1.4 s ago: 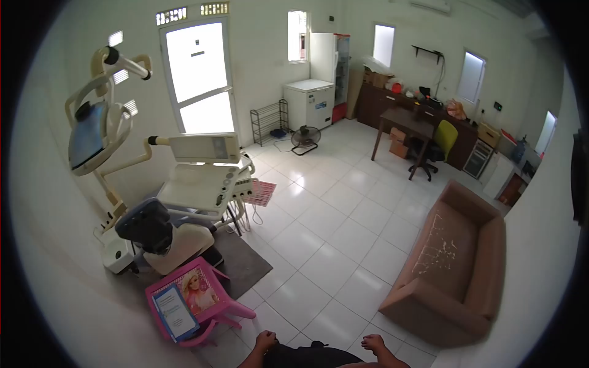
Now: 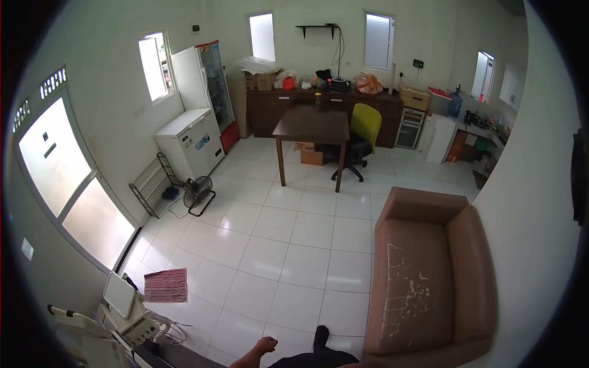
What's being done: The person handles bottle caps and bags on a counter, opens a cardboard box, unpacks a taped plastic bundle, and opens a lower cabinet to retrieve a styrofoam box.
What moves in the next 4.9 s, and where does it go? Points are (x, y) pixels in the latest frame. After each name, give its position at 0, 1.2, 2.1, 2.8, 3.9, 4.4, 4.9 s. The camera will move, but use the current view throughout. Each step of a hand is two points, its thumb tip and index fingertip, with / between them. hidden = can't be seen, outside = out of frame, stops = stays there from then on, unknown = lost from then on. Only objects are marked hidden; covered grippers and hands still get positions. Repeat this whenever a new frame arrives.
left hand: (278, 343)/(276, 341) (275, 197)/(275, 202) (226, 154)/(226, 156) (238, 132)/(238, 134) (285, 79)/(286, 77) stops
right hand: (377, 358)/(378, 359) (351, 213)/(352, 214) (266, 130)/(263, 131) (265, 102)/(263, 103) (288, 80)/(288, 78) (292, 81)/(291, 81) (291, 81)/(290, 82)

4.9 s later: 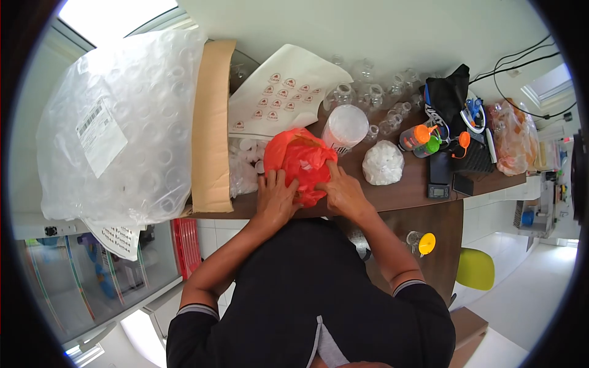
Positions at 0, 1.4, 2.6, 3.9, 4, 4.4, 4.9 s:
red plastic bag: (300, 164) (305, 170) (306, 169) (309, 185) (310, 186) (314, 186) (306, 187)
white sticker sheet with red logos: (281, 94) (273, 121) (282, 102) stops
left hand: (298, 204)/(299, 179) (301, 211)/(303, 196) (300, 211)/(304, 196) (295, 204)/(297, 186) (297, 206)/(302, 186) (301, 198)/(303, 182) (299, 199)/(299, 182)
right hand: (327, 192)/(320, 187) (312, 100)/(301, 100) (368, 159)/(367, 149) (338, 205)/(335, 172) (337, 206)/(335, 174) (338, 197)/(340, 188) (341, 211)/(336, 202)

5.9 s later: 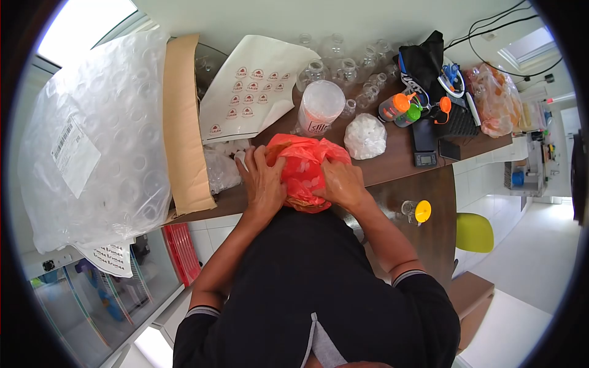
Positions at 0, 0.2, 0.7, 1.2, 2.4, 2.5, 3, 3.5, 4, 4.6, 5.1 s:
red plastic bag: (306, 171) (309, 170) (306, 169) (329, 159) (333, 157) (336, 155) stops
white sticker sheet with red logos: (253, 88) (253, 88) (253, 88) (253, 88) (253, 88) (253, 88) (253, 88) (253, 83) (264, 58) (260, 69) (260, 69)
clear bag of white bottle caps: (228, 149) (228, 149) (228, 149) (228, 149) (228, 149) (228, 149) (228, 149) (228, 149) (228, 149) (228, 149) (225, 134)
left hand: (281, 181)/(283, 159) (284, 183)/(294, 166) (289, 175)/(276, 166) (312, 188)/(306, 161) (285, 185)/(283, 169) (279, 187)/(280, 177) (274, 193)/(277, 188) (269, 199)/(272, 193) (273, 199)/(276, 193) (271, 201)/(274, 195) (269, 198)/(264, 186)
right hand: (319, 192)/(325, 163) (321, 185)/(327, 165) (331, 180)/(330, 181) (319, 202)/(316, 166) (331, 187)/(320, 169) (336, 180)/(326, 161) (287, 209)/(283, 184) (256, 141)/(260, 119) (249, 118)/(253, 91) (250, 153)/(260, 146) (243, 149)/(253, 147)

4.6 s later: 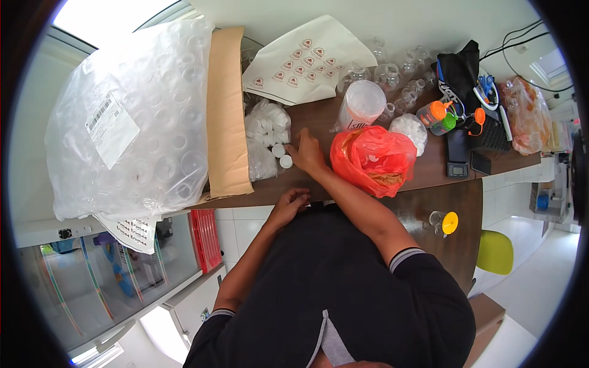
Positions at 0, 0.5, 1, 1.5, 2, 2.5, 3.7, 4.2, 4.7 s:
white bottle cap: (286, 161) (286, 161) (286, 161) (286, 161) (286, 161) (286, 161) (300, 164) (314, 171) hidden
white bottle cap: (278, 150) (278, 150) (278, 150) (278, 150) (278, 150) (278, 150) (287, 171) (301, 173) hidden
left hand: (305, 195)/(308, 190) (303, 193)/(299, 180) (303, 185)/(291, 168) (299, 185)/(286, 168) (297, 185)/(286, 168) (296, 184)/(284, 167) (293, 192)/(291, 185) (290, 190)/(298, 187) (296, 197)/(301, 191)
right hand: (288, 146)/(299, 140) (282, 142)/(292, 141) (283, 136)/(290, 134) (285, 127)/(292, 122) (286, 115)/(288, 119) (281, 126)/(286, 117) (303, 175)/(297, 170) (316, 180)/(308, 173) (264, 132)/(265, 120)

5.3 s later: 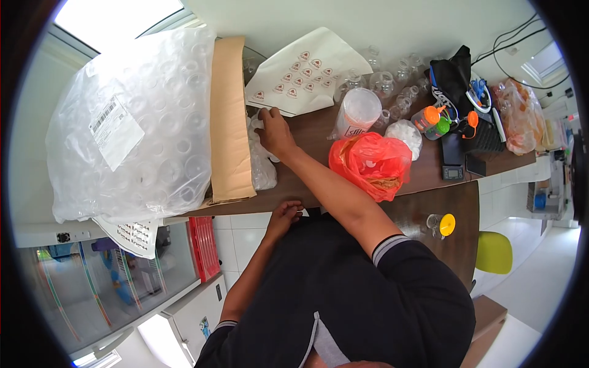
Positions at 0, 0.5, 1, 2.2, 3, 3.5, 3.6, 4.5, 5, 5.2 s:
clear bag of white bottle caps: (258, 131) (265, 128) (261, 133) (246, 179) (246, 179) (246, 179) (246, 179) hidden hidden hidden
tall plain cardboard box: hidden hidden hidden (152, 190) (152, 190) (152, 190) (152, 190) (136, 168) (140, 161) (132, 170)
left hand: (295, 207)/(299, 202) (292, 208)/(296, 204) (291, 214)/(295, 210) (240, 289)/(230, 286) (270, 311)/(263, 303) (251, 321)/(244, 315) (249, 319)/(241, 314) (117, 179)/(113, 171) (117, 167)/(116, 159) (111, 182)/(107, 176)
right hand: (259, 133)/(260, 117) (260, 134)/(254, 118) (274, 138)/(269, 123) (320, 291)/(320, 286) (333, 335)/(335, 333) (327, 337)/(329, 335) (325, 334)/(326, 332) (245, 280)/(250, 278) (239, 261)/(244, 262) (236, 260)/(241, 262)

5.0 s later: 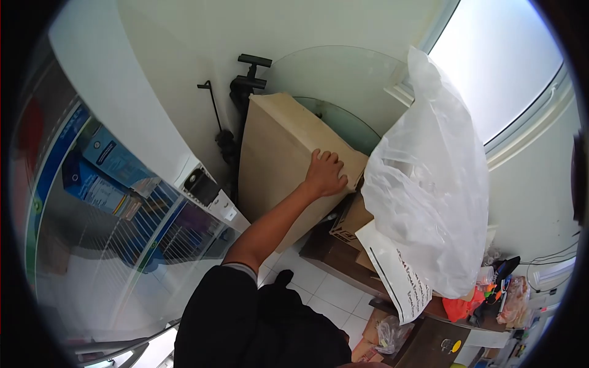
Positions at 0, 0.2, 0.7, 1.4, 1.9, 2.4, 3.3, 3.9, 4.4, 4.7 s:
tall plain cardboard box: (293, 161) (282, 162) (274, 172) (273, 172) (268, 180) (269, 179) (284, 167) (295, 160) (294, 161) (295, 156)
left hand: (344, 177)/(339, 164) (330, 187)/(327, 173) (291, 220)/(294, 212) (280, 231)/(282, 225) (272, 244)/(276, 239) (273, 243)/(277, 238) (314, 199)/(314, 192) (332, 182)/(333, 177) (341, 176)/(342, 165) (350, 174)/(355, 158)
right hand: (335, 326)/(335, 327) (335, 324)/(334, 326) (314, 277)/(308, 269) (332, 189)/(345, 170) (330, 193)/(349, 167) (333, 194)/(352, 170) (322, 267)/(321, 257) (321, 280)/(320, 271) (329, 311)/(328, 310) (328, 324)/(329, 324)

